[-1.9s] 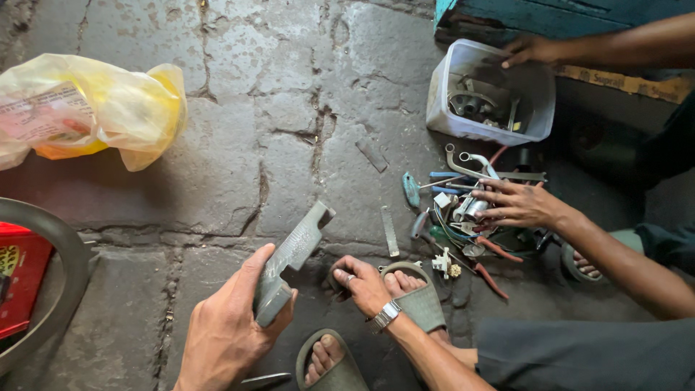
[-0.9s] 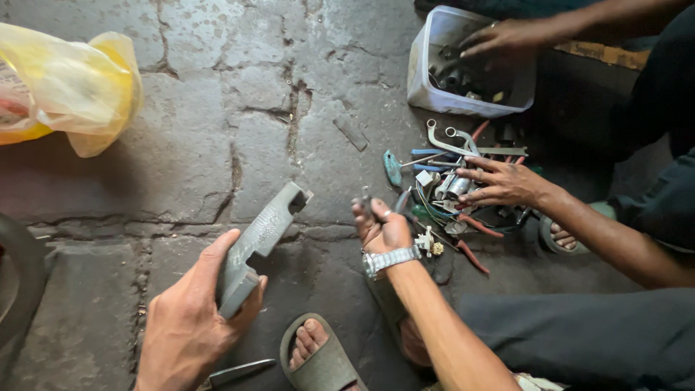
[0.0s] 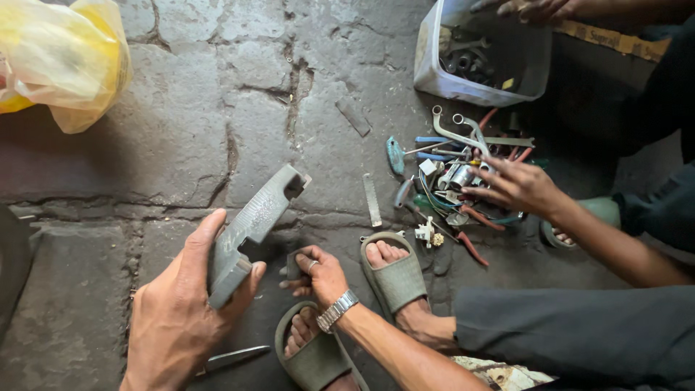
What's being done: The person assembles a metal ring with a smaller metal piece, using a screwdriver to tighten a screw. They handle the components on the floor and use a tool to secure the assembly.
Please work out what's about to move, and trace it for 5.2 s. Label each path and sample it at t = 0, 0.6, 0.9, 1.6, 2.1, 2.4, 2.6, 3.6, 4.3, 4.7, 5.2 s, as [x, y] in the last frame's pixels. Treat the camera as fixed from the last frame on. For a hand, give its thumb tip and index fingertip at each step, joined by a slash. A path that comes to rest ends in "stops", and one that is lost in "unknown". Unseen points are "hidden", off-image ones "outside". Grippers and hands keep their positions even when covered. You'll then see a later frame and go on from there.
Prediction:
large notched grey metal ring: [255, 232] [250, 226] [249, 225] [256, 225] [256, 223] [257, 221] [258, 219] [250, 220] [246, 214] stops
small silver wrench: [382, 235] [382, 235] [382, 235] [386, 248] [427, 226] [478, 154] [477, 108] stops
left hand: [259, 267]/[216, 208] [257, 263]/[214, 207] [255, 257]/[215, 205] [259, 259]/[221, 211] [259, 255]/[221, 207] [260, 252]/[222, 204] [258, 249]/[222, 202] [255, 251]/[218, 210] [243, 247]/[204, 203] [245, 240]/[208, 204] [245, 241]/[209, 207]
right hand: [300, 255]/[294, 258] [311, 255]/[303, 241] [378, 251]/[376, 237] [396, 245]/[395, 241] [405, 216]/[414, 213] [469, 164]/[465, 165] [547, 154]/[540, 149] [518, 192]/[512, 187] [500, 213]/[496, 187] [491, 230]/[496, 196] [496, 196]/[497, 189]

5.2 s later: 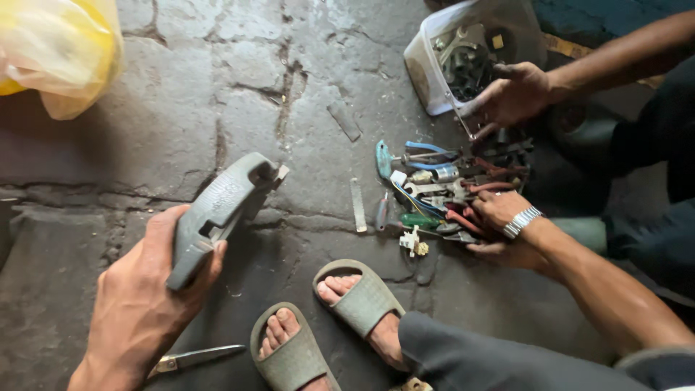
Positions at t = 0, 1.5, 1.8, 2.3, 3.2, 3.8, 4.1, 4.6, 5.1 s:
large notched grey metal ring: [225, 215] [201, 223] [193, 226] [189, 220] [199, 221] [166, 213] [173, 212] [170, 224] [191, 220]
left hand: [220, 246]/[186, 209] [190, 234]/[155, 205] [180, 234]/[141, 207] [177, 241]/[153, 233] [197, 244]/[177, 222] [152, 201]/[127, 201] [157, 202]/[129, 198] [155, 211]/[132, 210] [174, 216]/[132, 201]
right hand: [481, 216]/[482, 209] [275, 292]/[243, 293] [253, 286]/[239, 278] [244, 268]/[237, 258] [206, 274]/[175, 261] [204, 313]/[169, 288] [241, 317]/[189, 263] [255, 269]/[207, 252] [266, 260]/[217, 247]

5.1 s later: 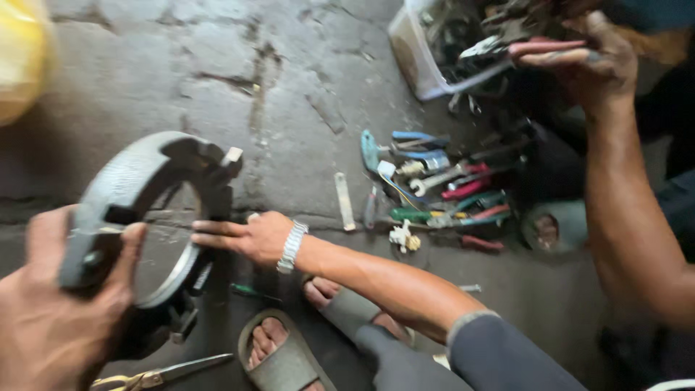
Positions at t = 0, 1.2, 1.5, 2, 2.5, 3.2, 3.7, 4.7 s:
large notched grey metal ring: [154, 234] [132, 239] [131, 228] [126, 230] [139, 221] [118, 228] [121, 226] [126, 237]
left hand: [134, 232]/[83, 218] [130, 240]/[82, 248] [140, 238]/[91, 239] [141, 242]/[88, 244] [159, 237]/[101, 238] [136, 243]/[80, 250] [138, 236]/[79, 248] [153, 250]/[95, 250]
right hand: [250, 260]/[196, 252] [253, 260]/[213, 258] [238, 289]/[188, 283] [250, 265]/[223, 264] [244, 268]/[226, 263] [243, 268]/[212, 263] [223, 302]/[191, 293] [233, 310]/[218, 308]

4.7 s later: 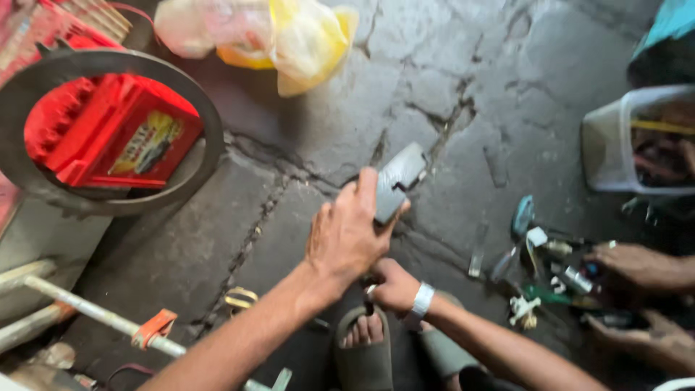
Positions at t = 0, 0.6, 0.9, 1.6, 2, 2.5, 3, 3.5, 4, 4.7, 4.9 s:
large notched grey metal ring: [396, 187] [405, 180] [401, 177] [398, 182] [393, 182] [399, 180] [408, 184] [402, 181] [405, 174] [405, 175] [406, 180]

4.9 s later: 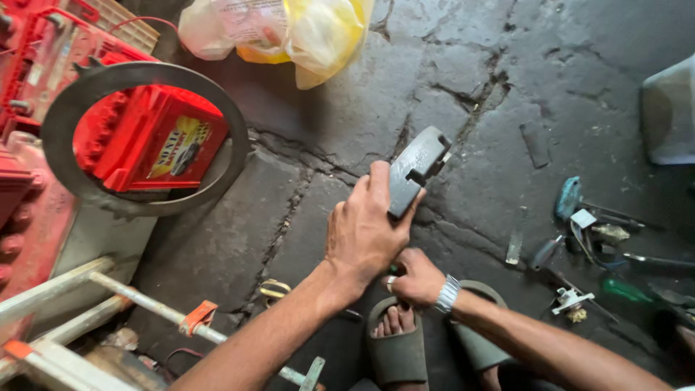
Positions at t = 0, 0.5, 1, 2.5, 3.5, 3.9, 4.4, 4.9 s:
large notched grey metal ring: [415, 174] [416, 176] [409, 173] [395, 189] [361, 256] [366, 229] [380, 193] [379, 181]
left hand: [422, 194]/[385, 177] [421, 197]/[386, 182] [416, 187]/[381, 176] [437, 159]/[419, 126] [390, 205]/[379, 169] [404, 216]/[381, 154] [399, 186]/[395, 119] [399, 180]/[392, 131]
right hand: [394, 278]/[392, 270] [399, 272]/[398, 265] [411, 256]/[393, 237] [383, 267]/[381, 227] [366, 332]/[355, 280] [355, 269]/[351, 256] [350, 290]/[327, 248] [369, 285]/[345, 251]

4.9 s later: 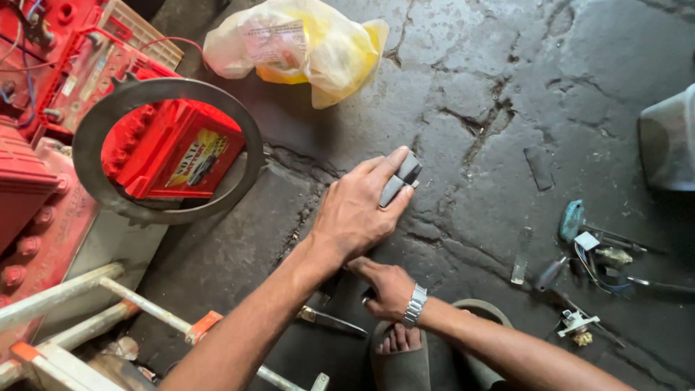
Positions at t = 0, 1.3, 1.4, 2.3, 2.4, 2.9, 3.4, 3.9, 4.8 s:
large notched grey metal ring: [389, 193] [384, 184] [388, 183] [384, 178] [388, 182] [393, 177] [397, 183] [392, 181] [388, 179]
left hand: [408, 192]/[402, 148] [403, 184]/[392, 136] [402, 183]/[393, 136] [403, 182]/[390, 134] [404, 183]/[392, 134] [406, 182]/[395, 136] [414, 182]/[403, 137] [408, 187]/[394, 145] [403, 183]/[392, 142]
right hand: [372, 298]/[350, 264] [377, 282]/[351, 253] [371, 286]/[346, 253] [389, 285]/[366, 259] [389, 280]/[365, 253] [396, 260]/[376, 235] [390, 264]/[367, 233] [398, 259]/[376, 240] [398, 300]/[398, 273]

